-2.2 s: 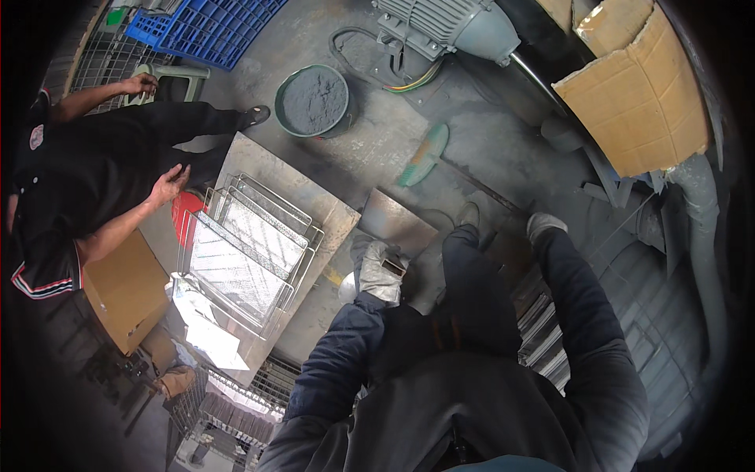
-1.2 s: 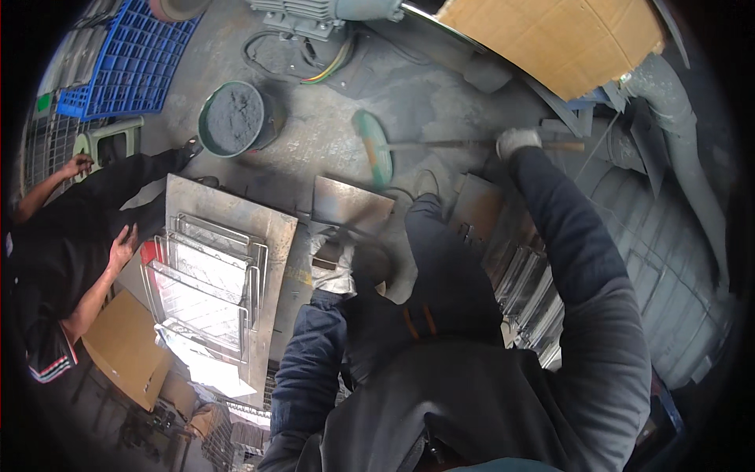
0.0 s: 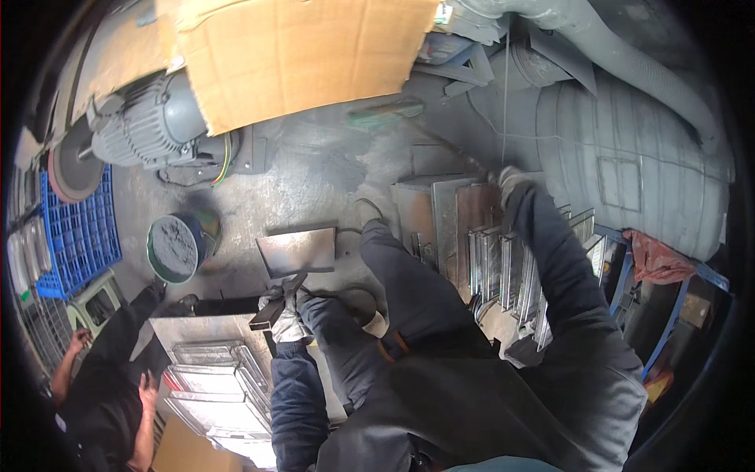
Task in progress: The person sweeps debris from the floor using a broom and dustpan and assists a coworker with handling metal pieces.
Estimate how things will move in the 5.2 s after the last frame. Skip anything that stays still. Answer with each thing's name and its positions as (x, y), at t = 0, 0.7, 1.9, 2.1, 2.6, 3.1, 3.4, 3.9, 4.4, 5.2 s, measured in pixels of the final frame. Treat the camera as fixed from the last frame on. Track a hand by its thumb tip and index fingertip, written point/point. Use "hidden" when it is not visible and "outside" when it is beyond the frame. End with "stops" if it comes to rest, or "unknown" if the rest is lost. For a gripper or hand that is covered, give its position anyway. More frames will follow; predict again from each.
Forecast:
green broom with wooden handle: (436, 138) (462, 135) (422, 139) (405, 141) (413, 149) (349, 189) (353, 155) (349, 166) (342, 168) (325, 168)
long-handled metal dustpan: (297, 254) (316, 233) (298, 245) (301, 245) (291, 258) (266, 233) (262, 233) (264, 232) (266, 228) (260, 237)
left hand: (290, 288)/(279, 293) (300, 276)/(288, 278) (305, 288)/(286, 278) (310, 295)/(292, 281) (304, 286)/(286, 285) (301, 245)/(292, 235) (305, 235)/(292, 224) (305, 242)/(299, 233) (312, 236)/(304, 227) (312, 242)/(300, 229)
right hand: (486, 177)/(487, 174) (495, 177)/(501, 172) (462, 147)/(469, 142) (456, 148)/(465, 142) (455, 177)/(460, 172) (397, 213)/(396, 225) (392, 189)/(398, 200) (399, 204)/(402, 207) (390, 218)/(390, 216) (378, 207)/(379, 204)

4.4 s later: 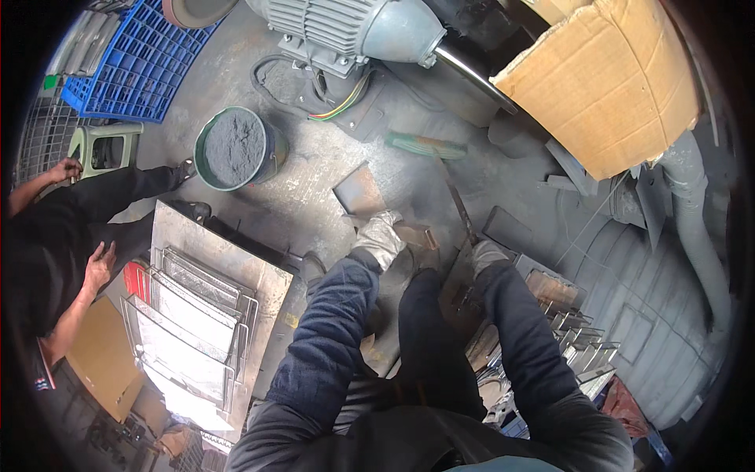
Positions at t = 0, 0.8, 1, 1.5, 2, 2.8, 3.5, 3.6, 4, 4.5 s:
green broom with wooden handle: (453, 189) (434, 176) (427, 162) (446, 166) (469, 207) (514, 204) hidden hidden hidden (383, 208)
long-handled metal dustpan: (360, 194) (345, 198) (356, 196) (368, 190) (393, 183) (407, 187) (395, 192) (390, 193) (380, 190) (359, 201)
left hand: (402, 232)/(398, 219) (397, 239)/(392, 218) (403, 236)/(399, 218) (399, 223)/(403, 215) (418, 226)/(421, 216) (458, 230)/(461, 215) (458, 228)/(457, 213) (449, 229)/(450, 214) (438, 236)/(441, 220) (412, 240)/(411, 221)
right hand: (467, 260)/(466, 258) (459, 243)/(460, 241) (447, 239)/(449, 239) (481, 246)/(479, 245) (491, 287)/(490, 286) (529, 243)/(533, 237) unknown

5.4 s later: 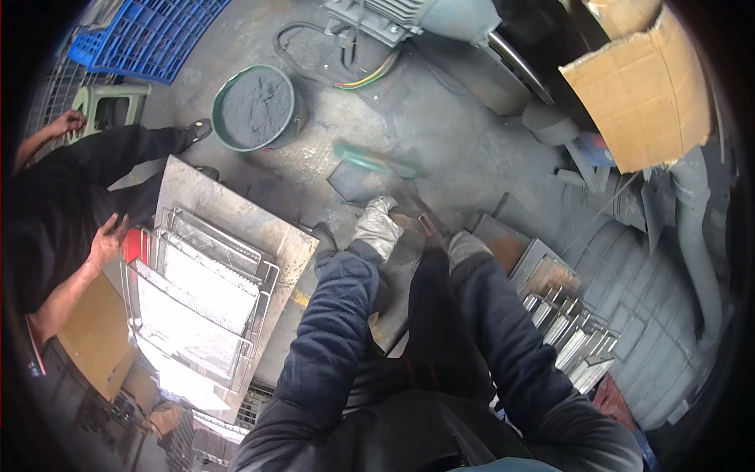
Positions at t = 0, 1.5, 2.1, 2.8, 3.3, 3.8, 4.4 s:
green broom with wooden handle: (415, 201) (455, 186) (466, 175) (479, 169) (481, 165) (527, 186) (461, 214)
long-handled metal dustpan: (356, 184) (369, 261) (365, 243) (361, 232) (396, 219) (434, 206) (406, 173)
left hand: (394, 214)/(392, 203) (376, 358)/(372, 349) (353, 332)/(355, 328) (354, 323)/(349, 318) (372, 298)/(369, 292) (410, 257)/(405, 238) (410, 206)/(407, 199)
right hand: (450, 255)/(453, 246) (506, 208)/(511, 206) (528, 185)/(528, 181) (532, 187)/(535, 185) (493, 211)/(497, 214) (549, 254)/(553, 262) (465, 259)/(470, 263)

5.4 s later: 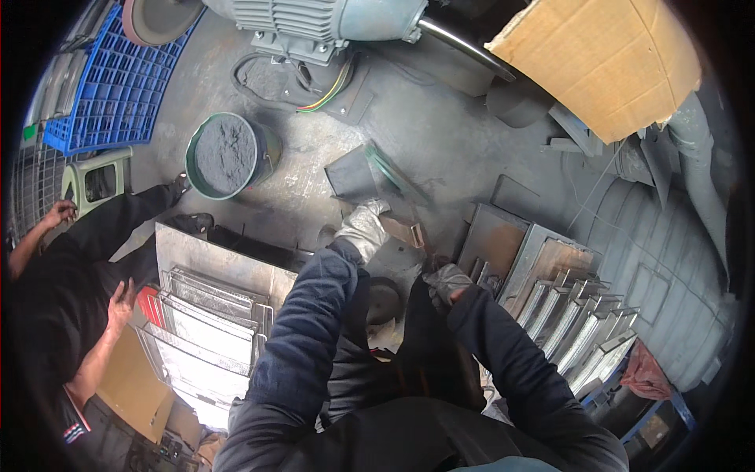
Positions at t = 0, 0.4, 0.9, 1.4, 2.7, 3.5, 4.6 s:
green broom with wooden handle: (418, 218) (428, 192) (390, 207) (370, 225) (386, 226) (448, 236) (532, 200)
long-handled metal dustpan: (353, 176) (336, 183) (340, 186) (327, 200) (335, 197) (327, 219) (188, 235)
left hand: (386, 222)/(388, 209) (391, 223)/(387, 207) (380, 213)/(383, 210) (359, 235)/(364, 228) (373, 240)/(371, 230) (351, 251)/(347, 241) (135, 328)/(130, 322)
right hand: (429, 277)/(429, 278) (448, 248)/(447, 254) (433, 275)/(440, 288) (414, 285)/(422, 297) (424, 283)/(439, 294) (481, 284)/(480, 293) (550, 264)/(547, 255)

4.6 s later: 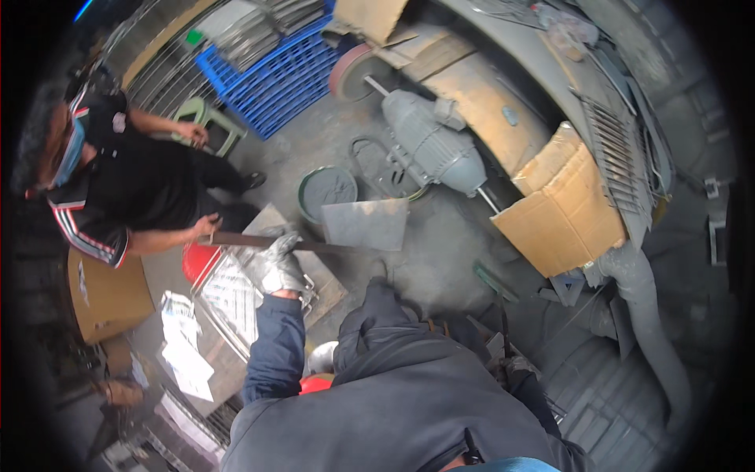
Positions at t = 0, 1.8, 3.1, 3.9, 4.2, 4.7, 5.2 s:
long-handled metal dustpan: (365, 225) (360, 231) (379, 203) (326, 204) (285, 208) (280, 176) (275, 158)
left hand: (291, 237)/(290, 233) (224, 188)/(224, 187) (223, 197)/(233, 203) (210, 179)/(209, 176) (200, 156)/(204, 153) (221, 122)/(224, 120) (271, 188)/(282, 181)
right hand: (500, 360)/(500, 356) (376, 225)/(381, 226) (381, 169)/(381, 167) (364, 198)/(379, 194) (454, 278)/(467, 271) (521, 366)/(542, 362) (498, 357)/(498, 356)

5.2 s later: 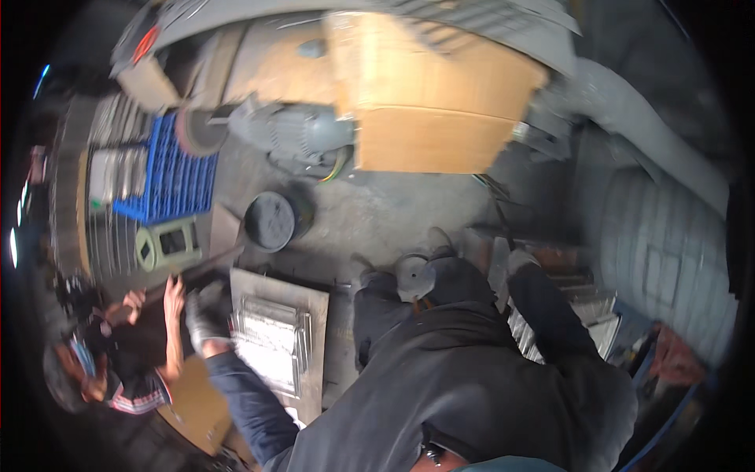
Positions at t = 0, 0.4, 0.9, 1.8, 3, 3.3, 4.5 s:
green broom with wooden handle: (500, 215) (388, 224) (277, 197) (272, 238) (215, 258) stops
left hand: (198, 298)/(202, 284) (336, 349)/(336, 346) (382, 361)/(382, 364) (380, 371)/(379, 371) (354, 368)/(354, 365) (349, 375)/(351, 374) (365, 387)/(370, 384)
right hand: (510, 259)/(511, 256) (432, 272)/(426, 258) (266, 230)/(273, 223) (247, 266)/(250, 264) (444, 252)/(448, 247) (485, 256)/(479, 255) (467, 284)/(472, 279)

